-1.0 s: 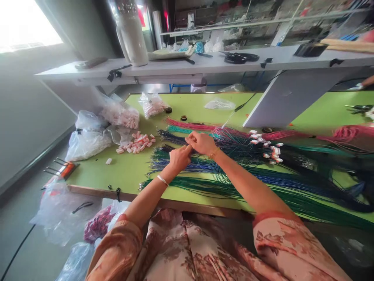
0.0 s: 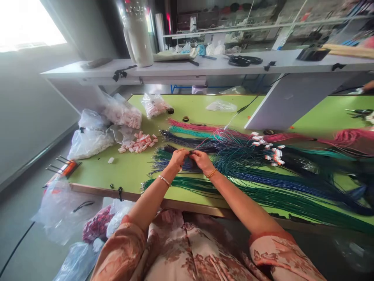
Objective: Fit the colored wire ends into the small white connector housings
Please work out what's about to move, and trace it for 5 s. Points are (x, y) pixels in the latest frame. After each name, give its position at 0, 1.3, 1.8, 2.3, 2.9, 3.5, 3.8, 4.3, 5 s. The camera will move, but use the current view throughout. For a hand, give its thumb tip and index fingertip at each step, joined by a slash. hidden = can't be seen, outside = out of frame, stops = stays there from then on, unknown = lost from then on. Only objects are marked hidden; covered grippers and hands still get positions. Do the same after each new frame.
black tape roll: (191, 154) hidden (203, 120) (206, 123) stops
right hand: (189, 155)/(190, 158) (180, 159)/(177, 158) (202, 120)/(201, 117) (191, 148)/(188, 146) (255, 141)/(261, 141) (216, 163)/(217, 150) (213, 163)/(215, 151) (180, 165)/(177, 161) (179, 164)/(176, 159)

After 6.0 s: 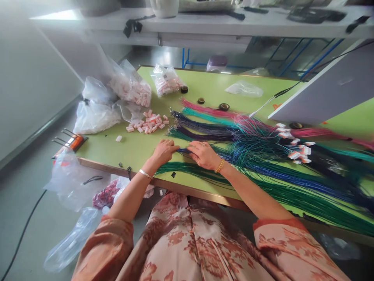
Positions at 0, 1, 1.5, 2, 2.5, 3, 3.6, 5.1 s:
pile of white connector housings: (150, 123) (150, 123) (153, 121) (145, 124) (141, 125) (142, 125) (140, 132) (140, 132)
small white connector housing: hidden hidden hidden hidden hidden hidden (134, 150) (165, 159)
single green wire: hidden hidden hidden hidden hidden hidden (161, 153) (173, 160)
left hand: (173, 150)/(180, 149) (137, 133)/(128, 126) (158, 122)/(155, 114) (155, 128)/(158, 125) (156, 136)/(160, 136) (153, 138)/(157, 135) (133, 146)/(135, 146) (167, 161)/(167, 153)
right hand: (190, 155)/(187, 149) (174, 168)/(172, 165) (174, 167)/(172, 164) (174, 168)/(171, 164) (174, 167)/(172, 164) (172, 165)/(172, 165) (165, 162)/(163, 160) (174, 162)/(177, 166)

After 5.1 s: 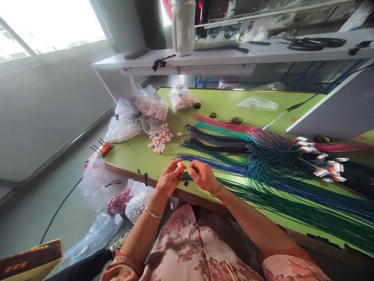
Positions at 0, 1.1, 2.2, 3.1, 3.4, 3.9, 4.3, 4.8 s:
small white connector housing: (180, 165) (183, 165) (180, 166) (182, 161) (186, 162) stops
single blue wire: hidden hidden (195, 156) (188, 159) (192, 164) stops
left hand: (181, 167)/(182, 161) (187, 165)/(184, 165) (183, 167)/(181, 165) (184, 163)/(183, 159) (187, 165)/(187, 159) (189, 166)/(189, 160) stops
right hand: (188, 169)/(191, 174) (188, 171)/(189, 174) (196, 158)/(195, 158) (189, 161)/(191, 163) (193, 167)/(195, 169) (195, 169)/(196, 171) (195, 169)/(196, 171) (192, 170)/(193, 172)

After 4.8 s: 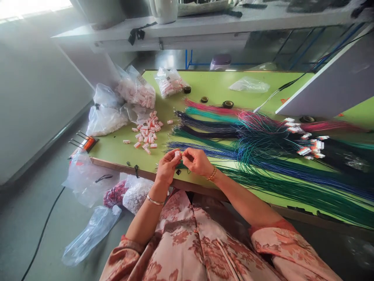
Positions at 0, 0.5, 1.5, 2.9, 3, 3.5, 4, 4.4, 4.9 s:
single dark green wire: hidden hidden (188, 134) (183, 153) (184, 153) (184, 154) (183, 151) (185, 152) hidden
left hand: (180, 155)/(178, 151) (183, 154)/(180, 152) (178, 151)/(177, 149) (179, 153)/(178, 146) (179, 153)/(178, 146) (181, 154)/(179, 149) (182, 150)/(180, 148) stops
right hand: (182, 159)/(183, 161) (182, 158)/(184, 161) (190, 135)/(189, 135) (186, 152)/(188, 155) (187, 153)/(188, 156) (185, 154)/(188, 158) (186, 155)/(187, 157) (190, 139)/(189, 141) (199, 129)/(197, 131)

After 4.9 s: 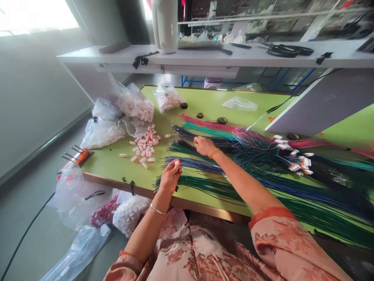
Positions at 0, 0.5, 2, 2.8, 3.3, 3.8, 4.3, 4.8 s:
small white connector housing: (177, 162) (178, 164) (185, 161) (181, 158) (182, 158) (182, 158) (186, 155) (186, 155)
single black wire: (195, 143) (179, 143) (189, 161) (186, 163) hidden hidden hidden hidden
single navy wire: hidden hidden hidden (195, 135) (196, 134) (182, 141) (191, 155) (191, 156)
left hand: (180, 164)/(178, 161) (180, 164)/(178, 161) (189, 160)/(186, 158) (183, 158)/(181, 156) (184, 158)/(182, 157) (185, 158)/(183, 155) (187, 158)/(186, 153) (188, 158)/(186, 153)
right hand: (197, 144)/(195, 145) (180, 145)/(181, 146) (190, 163)/(193, 167) (196, 137)/(195, 138) (198, 136)/(196, 137) (184, 142)/(185, 144) (193, 157)/(194, 161) (193, 158)/(195, 161)

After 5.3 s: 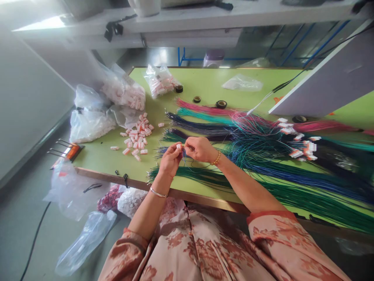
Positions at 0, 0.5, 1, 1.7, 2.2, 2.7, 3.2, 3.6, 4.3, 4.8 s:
single teal wire: hidden hidden hidden (190, 113) (162, 122) (185, 138) (186, 142) (186, 143) stops
right hand: (187, 149)/(187, 151) (186, 146)/(186, 149) (192, 125)/(191, 127) (192, 118)/(191, 119) (164, 123)/(164, 125) (186, 139)/(187, 141) (187, 143)/(189, 145) (186, 143)/(189, 146) (187, 147)/(187, 149) (186, 148)/(187, 149)

